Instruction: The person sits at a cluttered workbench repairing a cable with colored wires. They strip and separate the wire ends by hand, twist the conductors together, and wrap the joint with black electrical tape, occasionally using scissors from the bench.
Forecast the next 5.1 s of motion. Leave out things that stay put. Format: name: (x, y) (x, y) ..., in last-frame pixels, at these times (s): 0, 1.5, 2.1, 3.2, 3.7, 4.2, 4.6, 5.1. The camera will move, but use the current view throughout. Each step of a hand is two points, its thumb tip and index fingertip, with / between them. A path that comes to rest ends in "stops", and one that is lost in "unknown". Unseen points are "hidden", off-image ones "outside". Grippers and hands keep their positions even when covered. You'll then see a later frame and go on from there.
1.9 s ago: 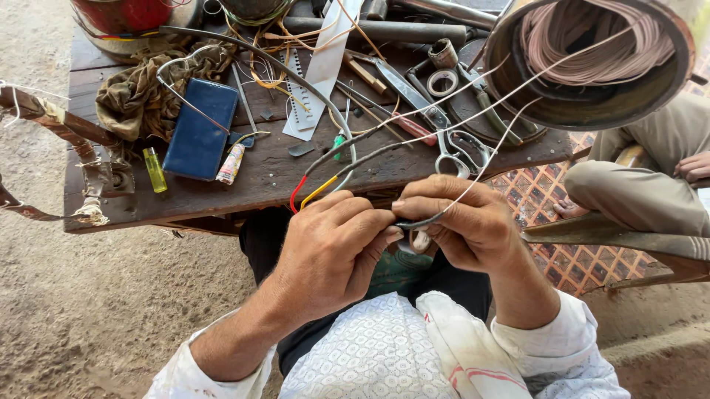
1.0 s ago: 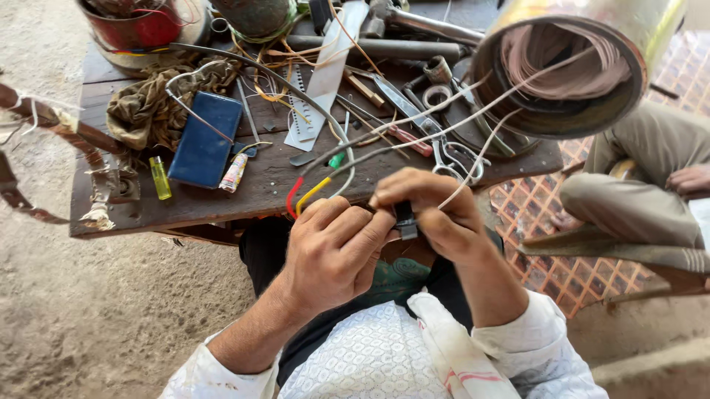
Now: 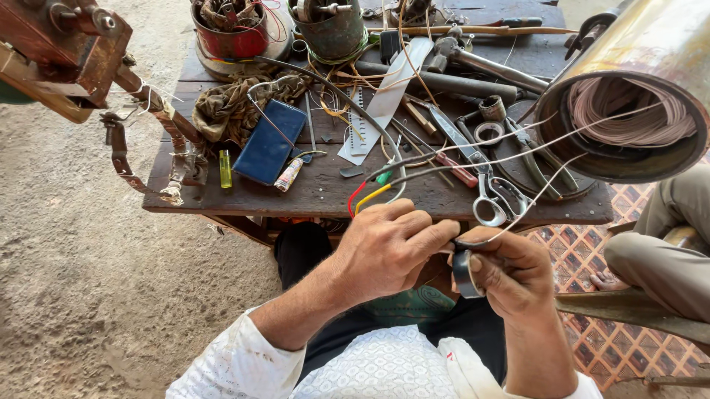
black electrical tape roll: (467, 274) (454, 272) hidden (422, 218) (438, 205) (426, 247) (438, 245) (451, 248)
grey cable with red, yellow and blue wires: (369, 197) (359, 207) (360, 206) (353, 206) (347, 195) (342, 183) (358, 193) (364, 200)
left hand: (439, 253)/(454, 225) (425, 245)/(443, 216) (427, 238)/(419, 232) (388, 243)/(399, 232) (392, 224)/(387, 216) (411, 210)/(404, 204) (409, 228)/(434, 197) (434, 228)/(425, 222)
right hand: (475, 260)/(466, 240) (473, 255)/(457, 239) (422, 205)/(405, 192) (428, 275)/(427, 266) (424, 189)/(425, 175) (435, 227)/(420, 218) (481, 254)/(450, 235) (447, 206)/(430, 195)

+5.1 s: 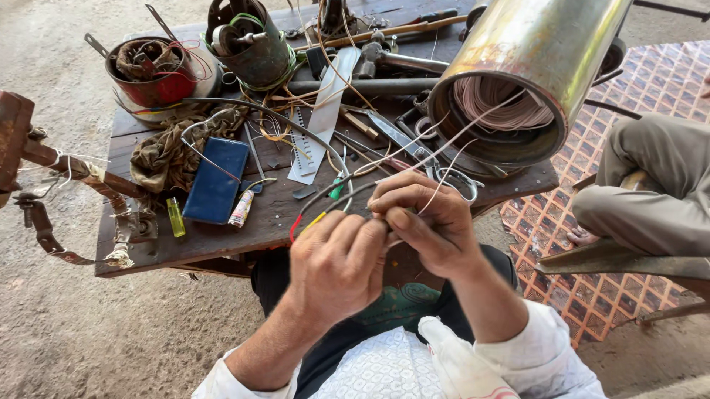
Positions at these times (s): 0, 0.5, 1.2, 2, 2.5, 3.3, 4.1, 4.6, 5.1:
black electrical tape roll: (410, 250) (423, 250) (415, 242) (412, 228) (432, 245) (425, 224) (413, 214) (437, 252) (422, 214)
grey cable with red, yellow and blue wires: (313, 223) (305, 213) (313, 208) (323, 213) (310, 215) (323, 217) (316, 223) (315, 218) (332, 243)
left hand: (388, 234)/(377, 231) (375, 230)/(387, 200) (394, 235)/(381, 234) (399, 237)/(385, 232) (398, 228)/(396, 205) (404, 259)/(387, 183) (404, 243)/(398, 220) (401, 239)/(398, 218) (399, 311)/(408, 296)
right hand: (392, 212)/(376, 204) (433, 227)/(409, 222) (415, 223)/(404, 217) (415, 221)/(393, 210) (451, 225)/(419, 216) (445, 212)/(404, 203) (477, 257)/(443, 204) (442, 274)/(450, 250) (437, 237)/(441, 211)

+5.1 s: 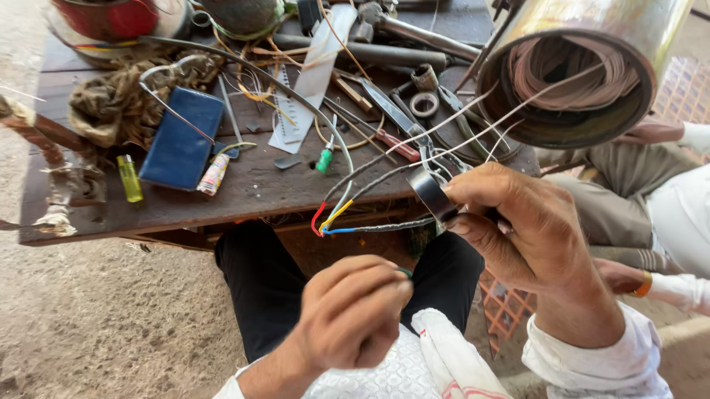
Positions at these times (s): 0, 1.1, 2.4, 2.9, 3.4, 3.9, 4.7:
black electrical tape roll: (433, 195) (424, 237) (410, 235) (389, 231) (396, 207) (405, 233) (398, 234)
grey cable with red, yellow and blue wires: (331, 221) (313, 234) (311, 235) (313, 233) (311, 245) (309, 240) (320, 244)
left hand: (397, 296)/(411, 281) (414, 230)/(421, 204) (401, 223)/(412, 200) (382, 225)/(403, 232) (403, 240)/(401, 235) (392, 231)/(408, 199) (384, 234)/(408, 225)
right hand: (447, 221)/(455, 193) (427, 209)/(428, 195) (425, 208)/(419, 196) (424, 225)/(425, 198) (411, 209)/(435, 205) (427, 218)/(423, 205) (424, 225)/(429, 200)

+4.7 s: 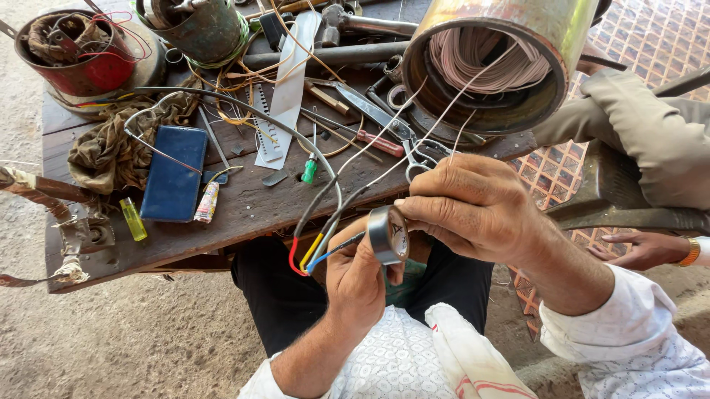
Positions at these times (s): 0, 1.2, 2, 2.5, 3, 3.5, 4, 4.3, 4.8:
black electrical tape roll: (388, 234) (403, 250) (373, 219) (388, 237) (399, 256) (373, 215) (389, 214) (398, 233) (413, 265)
grey cable with red, yellow and blue wires: (308, 257) (311, 265) (308, 263) (299, 270) (323, 271) (312, 264) (299, 262) (306, 267) (324, 273)
left hand: (373, 236)/(398, 224) (394, 234)/(390, 215) (364, 238)/(363, 228) (382, 231)/(373, 205) (395, 242)/(401, 226) (374, 244)/(361, 200) (391, 230)/(375, 188) (410, 232)/(406, 213) (406, 252)/(405, 230)
right hand: (407, 224)/(403, 199) (413, 224)/(395, 213) (403, 229)/(401, 204) (407, 240)/(389, 214) (419, 219)/(393, 212) (400, 230)/(401, 206) (400, 234)/(414, 208) (406, 229)/(406, 211) (431, 233)/(407, 225)

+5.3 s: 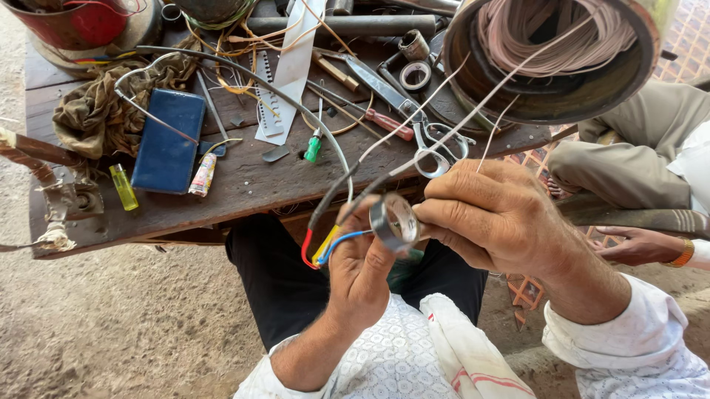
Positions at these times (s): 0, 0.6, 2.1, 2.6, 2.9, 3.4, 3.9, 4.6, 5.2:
black electrical tape roll: (395, 223) (404, 221) hidden (366, 252) (325, 260) (359, 255) (400, 250) (390, 236) (397, 245)
grey cable with red, yellow and blue wires: (322, 250) (312, 250) (282, 235) (281, 237) (275, 240) (309, 257) (308, 248) (320, 242) (301, 246)
left hand: (389, 236)/(389, 197) (393, 226)/(397, 198) (371, 229)/(376, 201) (362, 237)/(362, 217) (332, 245)/(354, 252) (388, 251)/(377, 195) (396, 242)/(396, 212) (383, 244)/(393, 216) (392, 240)/(399, 217)
right hand: (420, 236)/(421, 206) (434, 240)/(415, 217) (369, 222)/(401, 213) (388, 234)/(368, 218) (379, 235)/(366, 226) (392, 221)/(411, 213) (414, 238)/(404, 224) (400, 244)/(405, 217) (410, 251)/(403, 226)

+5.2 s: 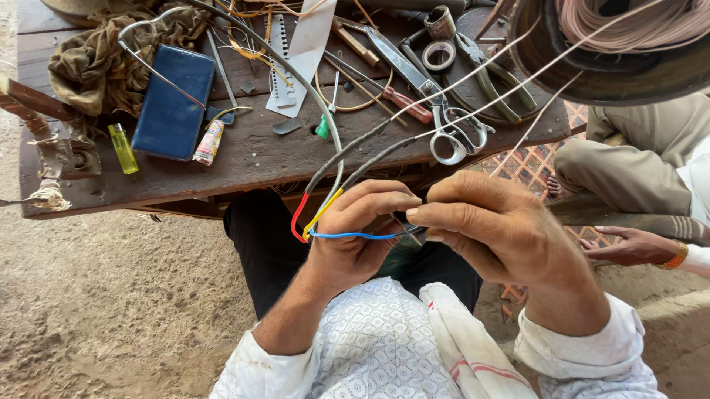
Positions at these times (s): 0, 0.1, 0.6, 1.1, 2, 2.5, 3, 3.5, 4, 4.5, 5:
black electrical tape roll: (410, 229) (416, 236) (386, 252) (381, 236) (371, 201) (405, 258) (365, 213) (384, 234) (403, 254) (403, 250) (414, 258)
grey cable with red, yellow and blue wires: (312, 224) (315, 227) (313, 228) (275, 218) (302, 230) (311, 235) (300, 222) (317, 228) (321, 218) (335, 221) (320, 184)
left hand: (404, 225)/(415, 201) (410, 225)/(415, 205) (385, 243)/(395, 251) (366, 225)/(364, 186) (348, 253)/(340, 175) (396, 246)/(401, 224) (339, 230)/(363, 204) (395, 264)/(391, 210) (384, 233)/(397, 235) (401, 270)/(397, 216) (400, 242)/(413, 221)
right hand: (425, 236)/(421, 210) (429, 236)/(420, 214) (413, 243)/(412, 215) (369, 234)/(389, 214) (365, 220)/(400, 223) (426, 238)/(409, 222) (375, 246)/(394, 225) (378, 219)/(410, 224) (430, 231)/(446, 185) (408, 244)/(400, 222) (419, 241)/(404, 230)

